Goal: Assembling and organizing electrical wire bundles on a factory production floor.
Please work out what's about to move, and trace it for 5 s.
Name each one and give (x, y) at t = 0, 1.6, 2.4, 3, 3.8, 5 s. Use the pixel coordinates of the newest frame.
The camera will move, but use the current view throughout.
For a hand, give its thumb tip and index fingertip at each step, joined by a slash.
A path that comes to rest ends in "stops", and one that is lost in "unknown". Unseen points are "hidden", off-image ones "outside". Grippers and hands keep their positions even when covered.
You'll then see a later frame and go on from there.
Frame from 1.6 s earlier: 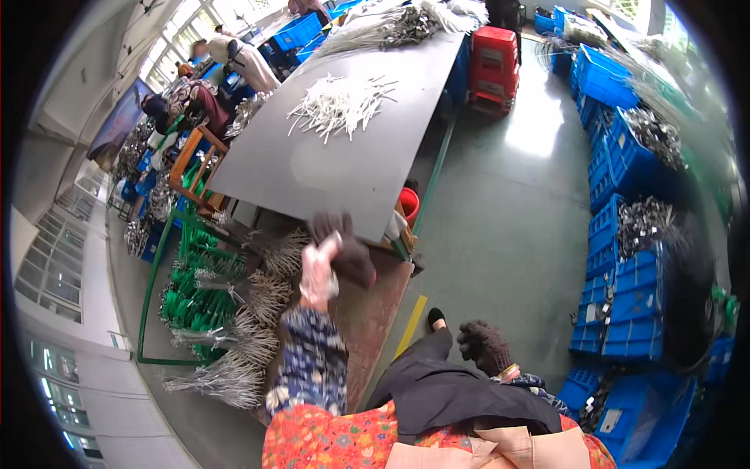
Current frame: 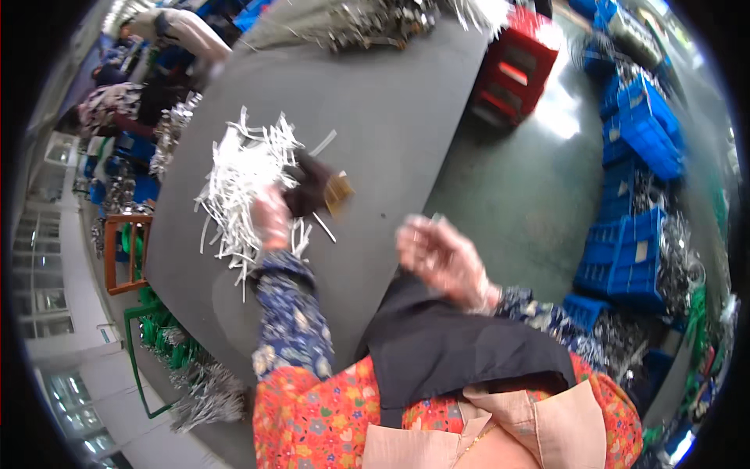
dark work glove with yellow cuff: (314, 186) (320, 164) stops
clear plastic gloves: (439, 252) (371, 132) (377, 172) (363, 186) (353, 223) (391, 212)
left hand: (299, 191)/(294, 189) (359, 164)/(353, 168) (336, 182)/(339, 181) (324, 191)/(328, 193) (334, 230)/(340, 238) (370, 200)/(372, 197)
right hand: (455, 213)/(414, 216) (364, 125)/(348, 135) (363, 166)/(360, 182) (366, 146)/(349, 179) (375, 216)/(354, 204) (366, 194)/(372, 197)

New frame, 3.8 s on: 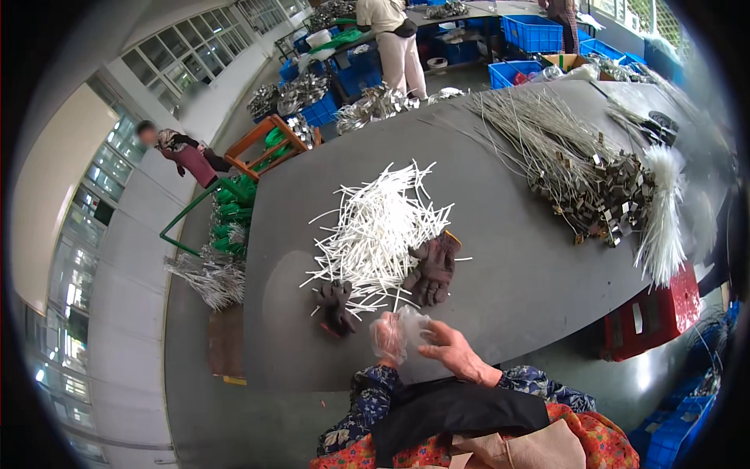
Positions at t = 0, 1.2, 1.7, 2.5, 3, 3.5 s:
clear plastic gloves: (409, 329) (439, 348) (438, 354) (460, 343) (504, 347) (488, 386)
left hand: (397, 314)/(396, 321) (437, 324)/(441, 323) (446, 333)/(438, 331) (467, 378)/(476, 354) (488, 375)/(491, 383) (480, 377)/(477, 383)
right hand: (417, 352)/(419, 326) (436, 324)/(437, 328) (439, 317)/(439, 325) (476, 308)/(472, 316) (532, 330)/(516, 327) (495, 403)/(487, 391)

